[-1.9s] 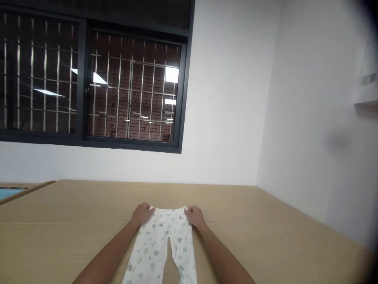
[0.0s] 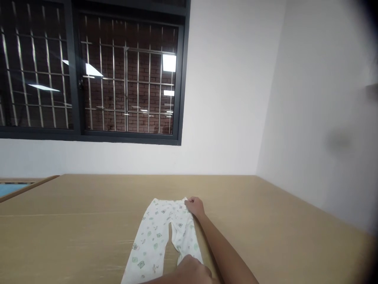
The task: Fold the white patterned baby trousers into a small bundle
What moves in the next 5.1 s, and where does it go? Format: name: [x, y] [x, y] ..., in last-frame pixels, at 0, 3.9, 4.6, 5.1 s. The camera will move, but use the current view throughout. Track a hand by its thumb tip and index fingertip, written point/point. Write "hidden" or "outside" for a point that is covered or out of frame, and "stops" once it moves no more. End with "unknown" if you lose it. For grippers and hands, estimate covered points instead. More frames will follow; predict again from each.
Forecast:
white patterned baby trousers: [164, 235] [169, 218] [171, 221] [172, 222]
right hand: [187, 202]/[189, 205] [174, 229]/[168, 219] unknown

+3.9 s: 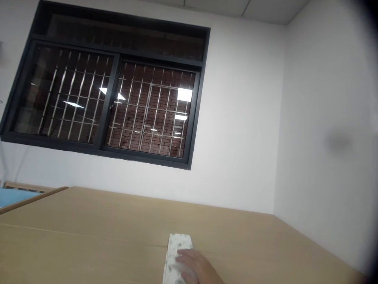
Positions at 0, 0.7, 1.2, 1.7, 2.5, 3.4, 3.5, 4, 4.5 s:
white patterned baby trousers: [177, 259] [179, 262] [180, 265] [179, 261] [179, 262] [179, 261] [180, 260] [181, 272] [184, 258]

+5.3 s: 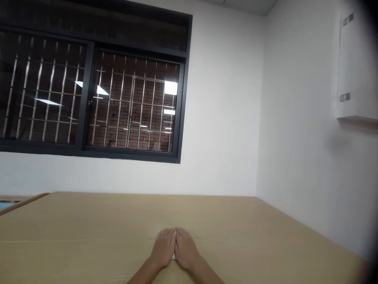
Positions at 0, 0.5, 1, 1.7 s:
left hand: [174, 231]/[177, 235] [174, 233]/[176, 236] [173, 234]/[175, 233] [170, 237]/[169, 230]

